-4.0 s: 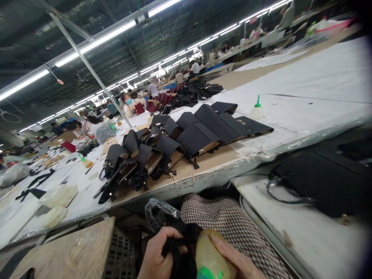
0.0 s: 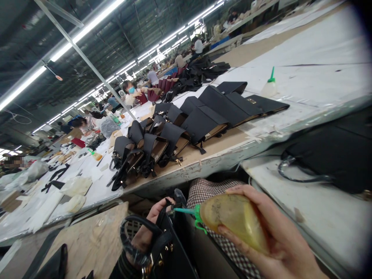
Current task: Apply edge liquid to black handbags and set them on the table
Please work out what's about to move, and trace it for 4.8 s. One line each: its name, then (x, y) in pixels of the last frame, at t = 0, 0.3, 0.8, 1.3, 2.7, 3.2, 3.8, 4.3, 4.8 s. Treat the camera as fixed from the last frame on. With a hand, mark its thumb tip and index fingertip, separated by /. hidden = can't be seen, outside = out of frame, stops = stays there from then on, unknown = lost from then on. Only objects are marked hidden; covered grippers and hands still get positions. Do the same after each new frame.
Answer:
yellowish squeeze bottle with green nozzle: (231, 217) (234, 216) (244, 205) (247, 202) (256, 202) (244, 196) (251, 202) (250, 214) (253, 216)
black handbag with gold clasp: (177, 250) (180, 248) (192, 243) (193, 239) (197, 241) (197, 243) (198, 244) (199, 250) (198, 251)
left hand: (173, 207)/(174, 209) (174, 205)/(177, 207) (180, 202)/(182, 201) (190, 199)/(190, 201) (203, 198)/(202, 201) (204, 200)/(202, 203) (206, 200)/(205, 205) (206, 204)/(207, 204) (207, 204)/(205, 206)
right hand: (224, 222)/(228, 194) (227, 220)/(233, 195) (240, 208)/(246, 186) (242, 206)/(247, 185) (250, 204)/(255, 188) (238, 200)/(242, 182) (243, 205)/(246, 189) (246, 220)/(242, 199) (247, 223)/(246, 200)

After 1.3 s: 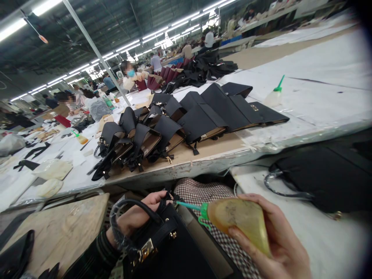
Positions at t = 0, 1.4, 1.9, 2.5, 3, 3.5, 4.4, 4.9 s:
yellowish squeeze bottle with green nozzle: (237, 219) (243, 216) (232, 207) (237, 215) (235, 228) (238, 230) (243, 242) (245, 255)
black handbag with gold clasp: (171, 248) (175, 246) (175, 248) (176, 250) (176, 255) (174, 257) (171, 265) (172, 265)
left hand: (175, 203)/(175, 205) (188, 201)/(187, 203) (189, 203)/(187, 206) (191, 204)/(189, 208) (190, 208)/(191, 207) (191, 208)/(188, 210) (187, 214)/(182, 216) (189, 214)/(182, 217)
right hand: (230, 222)/(239, 200) (237, 216)/(244, 200) (225, 210)/(232, 192) (229, 216)/(235, 199) (229, 233)/(230, 211) (230, 236)/(234, 212) (233, 245)/(241, 222) (234, 256)/(239, 237)

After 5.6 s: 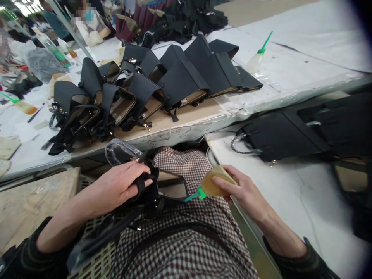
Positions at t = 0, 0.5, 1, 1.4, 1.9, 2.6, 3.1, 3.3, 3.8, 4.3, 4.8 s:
yellowish squeeze bottle with green nozzle: (215, 183) (215, 183) (208, 183) (211, 184) (207, 190) (211, 196) (213, 216) (213, 208) (213, 198) (215, 216) (222, 219)
black handbag with gold clasp: (148, 198) (153, 199) (152, 200) (149, 204) (148, 211) (149, 210) (149, 210) (149, 209) (150, 208) (150, 207) (149, 203)
left hand: (149, 180)/(149, 179) (153, 204)/(158, 205) (149, 214)/(162, 210) (143, 222)/(162, 217) (140, 239)/(163, 230) (146, 231)/(163, 229) (141, 232)/(162, 228) (144, 231)/(163, 228) (144, 228)/(163, 227) (153, 224)/(162, 225) (156, 219)/(156, 217)
right hand: (213, 177)/(214, 176) (210, 182)/(218, 171) (204, 183)/(209, 172) (207, 182)/(213, 174) (203, 188)/(206, 182) (206, 189)/(208, 188) (210, 207)/(206, 207) (209, 201)/(210, 198) (209, 194)/(213, 188) (212, 208)/(210, 206) (220, 215)/(219, 200)

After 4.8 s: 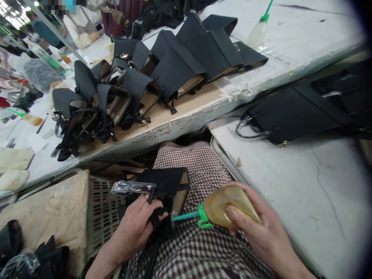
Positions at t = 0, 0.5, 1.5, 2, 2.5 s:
yellowish squeeze bottle with green nozzle: (228, 207) (232, 208) (255, 196) outside hidden
black handbag with gold clasp: (154, 198) (156, 195) (150, 192) (219, 158) hidden
left hand: (161, 212)/(162, 210) (163, 211)/(163, 207) (152, 175)/(150, 174) (185, 143)/(191, 147) unknown
right hand: (225, 203)/(224, 189) (233, 208)/(233, 190) (264, 186)/(250, 188) outside unknown

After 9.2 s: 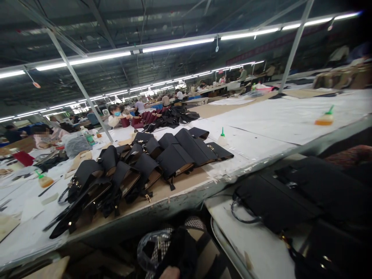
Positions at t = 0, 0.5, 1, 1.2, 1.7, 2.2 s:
black handbag with gold clasp: hidden (181, 260) outside outside outside outside

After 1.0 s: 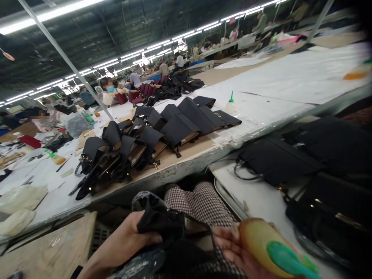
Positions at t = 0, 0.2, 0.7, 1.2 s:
yellowish squeeze bottle with green nozzle: (266, 245) (240, 238) (221, 241) (215, 242)
black handbag with gold clasp: (174, 240) (176, 245) (179, 251) (177, 248)
left hand: (163, 240)/(166, 232) (167, 244)/(165, 240) (174, 245)/(176, 242) (184, 248)/(182, 237)
right hand: (263, 222)/(233, 232) (244, 219)/(214, 226) (222, 221)/(205, 229) (215, 215)/(196, 222)

